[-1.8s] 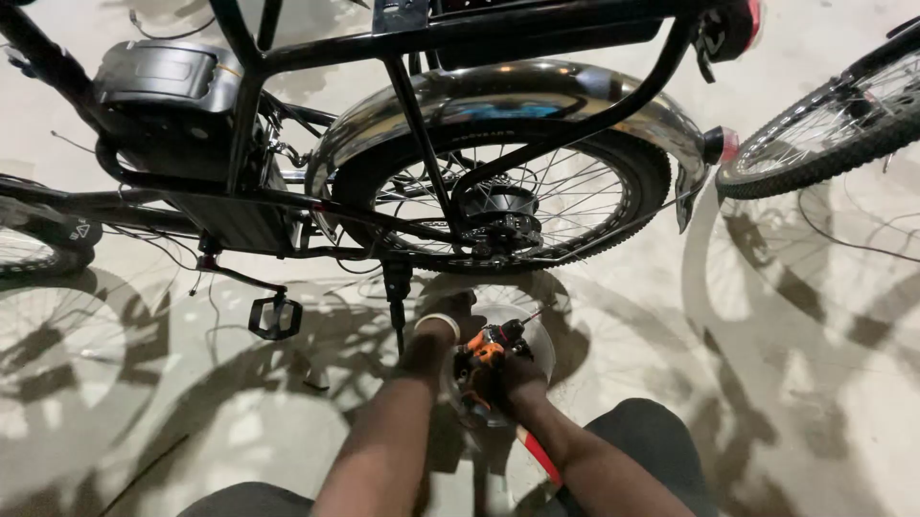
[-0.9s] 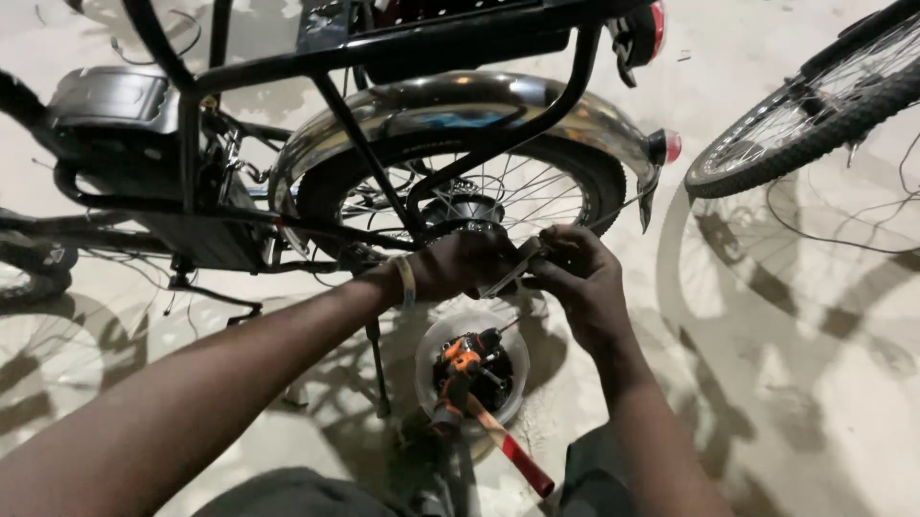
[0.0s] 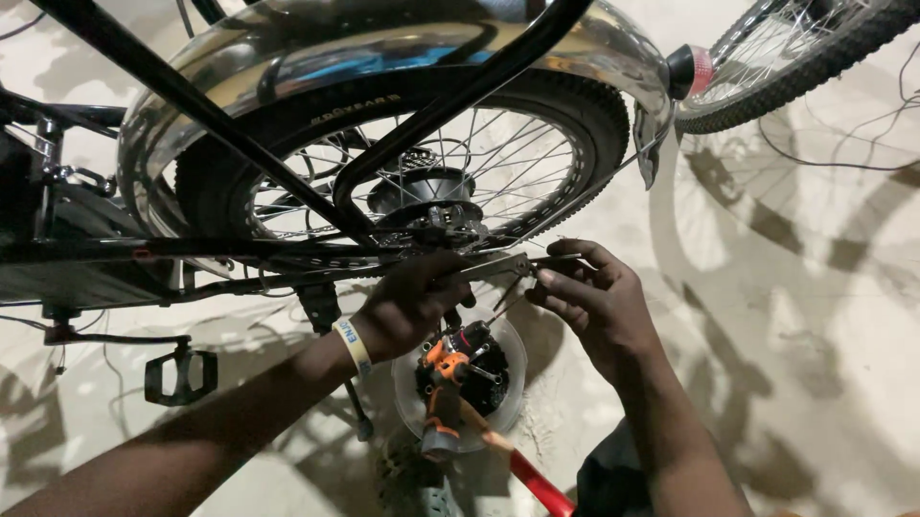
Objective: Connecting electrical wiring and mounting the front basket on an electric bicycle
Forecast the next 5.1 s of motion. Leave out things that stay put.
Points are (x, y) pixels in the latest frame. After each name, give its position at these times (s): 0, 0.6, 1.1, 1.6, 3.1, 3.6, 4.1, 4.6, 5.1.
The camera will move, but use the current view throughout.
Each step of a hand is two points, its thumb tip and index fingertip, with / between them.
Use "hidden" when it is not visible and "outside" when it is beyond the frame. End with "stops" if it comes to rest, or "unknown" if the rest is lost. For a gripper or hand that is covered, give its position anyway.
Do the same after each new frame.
folding hex key multi-tool: (496, 269) (511, 262) (514, 279) (514, 282) (519, 213) (510, 223) (497, 247) (491, 271) (509, 255)
left hand: (462, 286)/(473, 266) (526, 271)/(526, 268) (519, 287)/(518, 264) (494, 264)/(502, 250) (457, 194)/(465, 197) (484, 202)/(486, 200) (490, 212)/(503, 204) (513, 224)/(524, 214) (451, 293)/(447, 276)
right hand: (543, 274)/(551, 253) (525, 279)/(537, 265) (518, 281)/(525, 274) (468, 290)/(487, 274) (489, 209)/(480, 210) (476, 223)/(476, 222) (491, 236)/(491, 236) (474, 283)/(480, 269) (484, 258)/(486, 235)

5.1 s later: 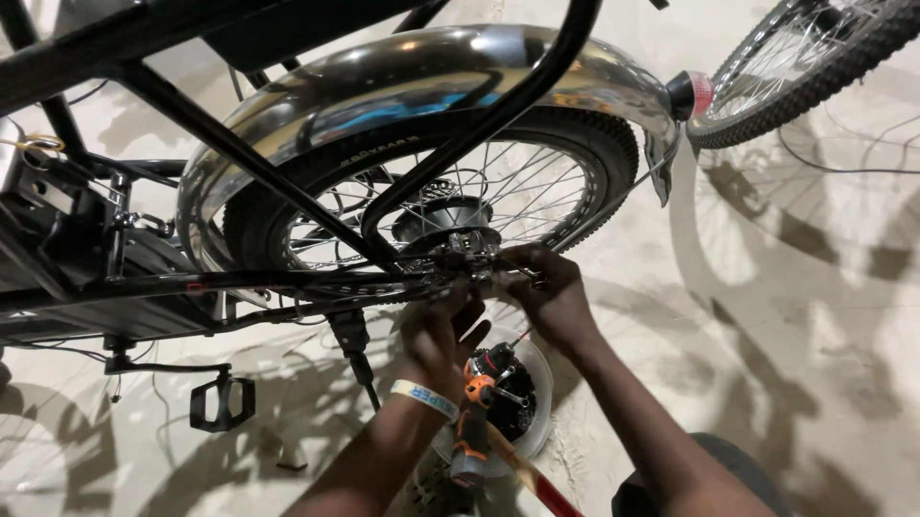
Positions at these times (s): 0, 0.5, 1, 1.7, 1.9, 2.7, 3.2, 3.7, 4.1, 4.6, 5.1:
folding hex key multi-tool: (517, 274) (511, 273) (522, 274) (549, 254) (544, 254) (535, 233) (560, 234) (551, 235) (546, 230) stops
left hand: (464, 314)/(460, 298) (479, 298)/(462, 296) (464, 282)/(474, 277) (469, 281)/(481, 279) (469, 279)/(482, 279) (466, 264)/(473, 271) (424, 295)/(427, 300) (427, 302)/(426, 306) (441, 307)/(438, 310) (451, 313)/(445, 313) (447, 326)/(439, 323)
right hand: (493, 279)/(495, 256) (507, 279)/(501, 264) (517, 270)/(502, 254) (522, 259)/(520, 243) (519, 262)/(515, 248) (514, 246)/(521, 228) (583, 195)/(621, 229) (558, 216)/(540, 226) (551, 306)/(575, 236) (539, 231)/(537, 229) (548, 233)/(532, 230)

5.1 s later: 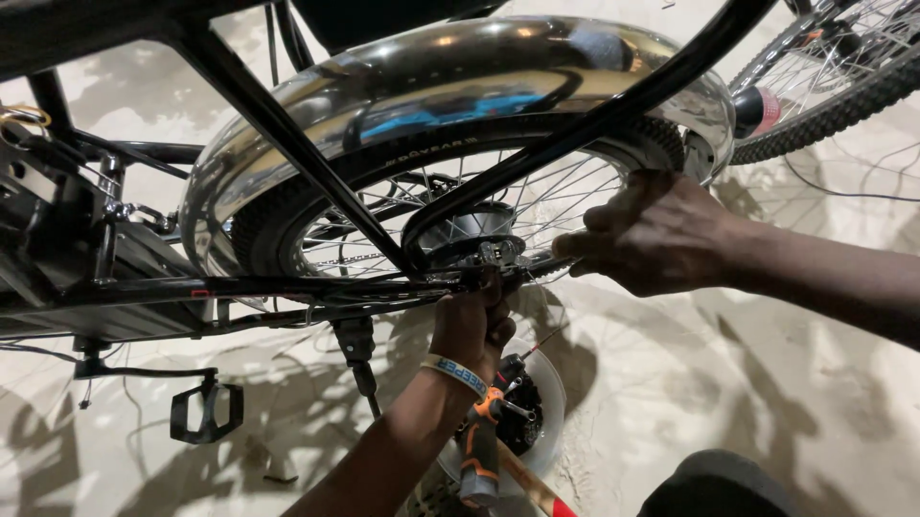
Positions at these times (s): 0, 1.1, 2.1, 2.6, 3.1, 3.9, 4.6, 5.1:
clear plastic tub of hardware: (510, 416) (510, 416) (510, 416) (510, 416) (510, 416) (484, 425) (534, 411) outside
orange cordless drill: (484, 422) (484, 422) (484, 422) (484, 422) (484, 422) (484, 422) (519, 411) outside
hammer with red and wood handle: (529, 483) (529, 483) (529, 483) (529, 483) (529, 483) (529, 483) outside outside
folding hex key multi-tool: (575, 256) (577, 250) (583, 276) (568, 310) (545, 340) (509, 427) (547, 416) outside
left hand: (446, 338)/(437, 334) (467, 351)/(454, 339) (480, 337)/(467, 315) (482, 342)/(474, 315) (486, 341)/(472, 325) (437, 408)/(431, 404) (474, 398)/(491, 395) (445, 514)/(446, 492)
right hand: (583, 258)/(564, 253) (556, 243)/(567, 269) (584, 248)/(555, 250) (578, 271)/(569, 282) (560, 288)/(554, 289) (532, 373)/(536, 374) (610, 438)/(604, 404) outside

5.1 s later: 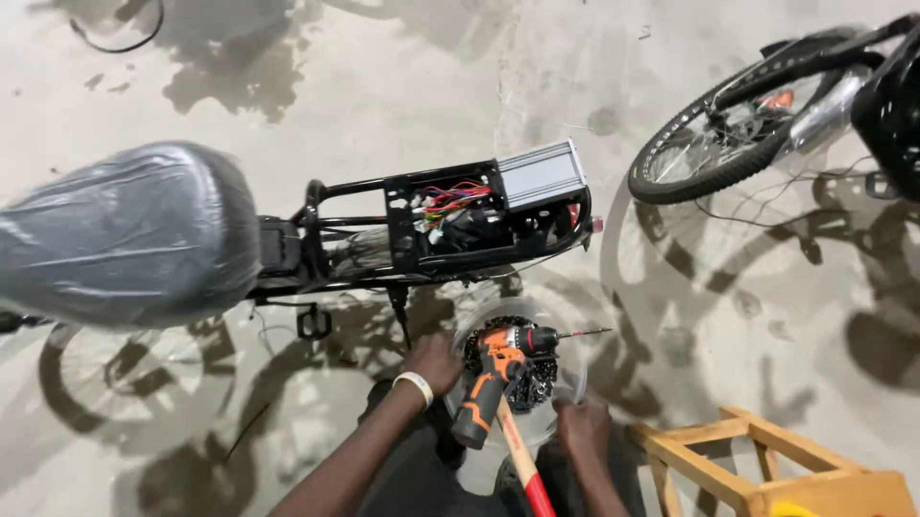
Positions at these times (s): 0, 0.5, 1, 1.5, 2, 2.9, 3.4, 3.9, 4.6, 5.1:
clear plastic tub of hardware: (519, 371) outside outside outside outside (167, 356) (192, 359) (195, 366) stops
orange cordless drill: (497, 366) outside outside outside outside (146, 362) (180, 368) (185, 368) (173, 364) (106, 390)
hammer with red and wood handle: (520, 457) outside outside outside outside (142, 390) (197, 393) (171, 410) stops
folding hex key multi-tool: (438, 376) (313, 461) outside outside outside (167, 360) (193, 363) hidden hidden hidden
L-shaped metal wrench: hidden hidden hidden hidden hidden hidden hidden hidden (214, 349) (170, 363)
left hand: (452, 360)/(452, 356) outside outside outside outside (139, 379)/(143, 362) (142, 417)/(118, 408) (175, 355)/(173, 347) (176, 375)/(165, 366) (89, 397)/(101, 393)
right hand: (559, 402)/(566, 371) outside/(446, 469) outside outside outside (170, 348)/(177, 340) (238, 338)/(244, 330) (193, 348)/(190, 342) (222, 347)/(225, 343) (180, 361)/(182, 354)

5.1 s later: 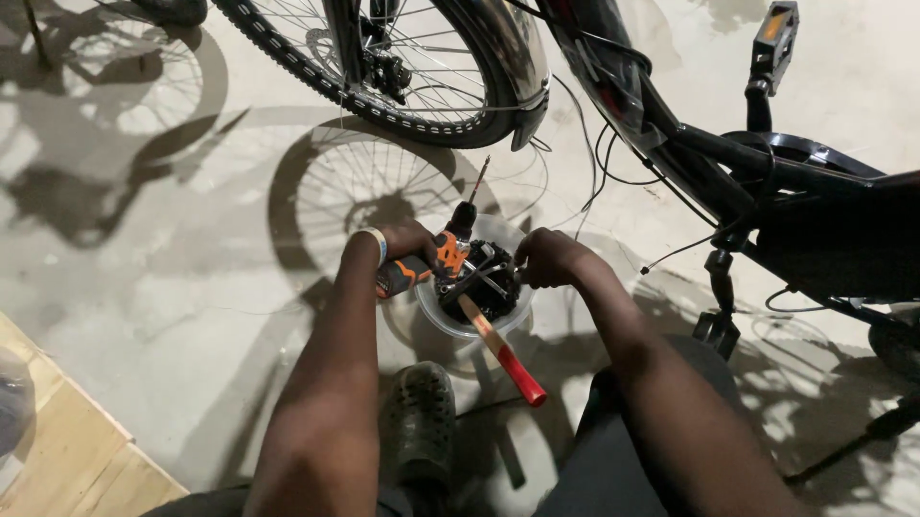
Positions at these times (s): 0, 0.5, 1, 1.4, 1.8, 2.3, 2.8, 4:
orange cordless drill: (436, 258) (433, 260) (467, 261) (458, 247) (446, 228) stops
L-shaped metal wrench: (496, 269) (462, 278) (520, 234) (574, 154) hidden hidden hidden hidden
left hand: (447, 260)/(426, 257) (446, 257)/(438, 258) (474, 263)/(457, 263) (542, 104)/(546, 110) unknown
right hand: (520, 277)/(515, 266) (473, 266)/(469, 266) (536, 239)/(542, 249) (617, 156)/(615, 160) unknown

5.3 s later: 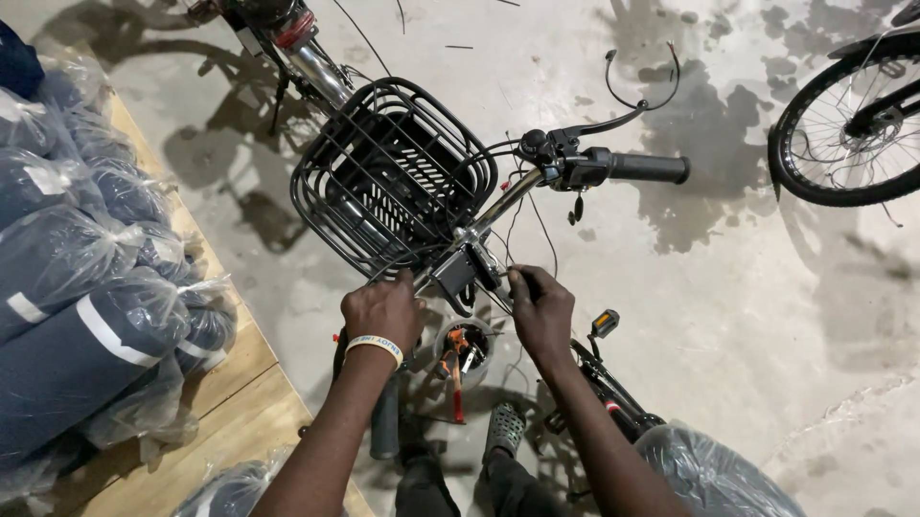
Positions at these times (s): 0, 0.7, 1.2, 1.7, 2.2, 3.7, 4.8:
L-shaped metal wrench: (507, 273) (518, 271) (510, 274) (492, 277) (480, 280) (478, 302) (508, 249)
left hand: (422, 304)/(401, 289) (422, 304)/(405, 293) (423, 304)/(405, 293) (421, 304)/(404, 290) (422, 303)/(407, 291) (398, 321)/(394, 291) (499, 239)/(516, 240)
right hand: (512, 274)/(508, 268) (530, 268)/(529, 267) (516, 277)/(514, 278) (496, 285)/(497, 266) (493, 301)/(482, 286) (508, 288)/(531, 281) (539, 266)/(524, 265)

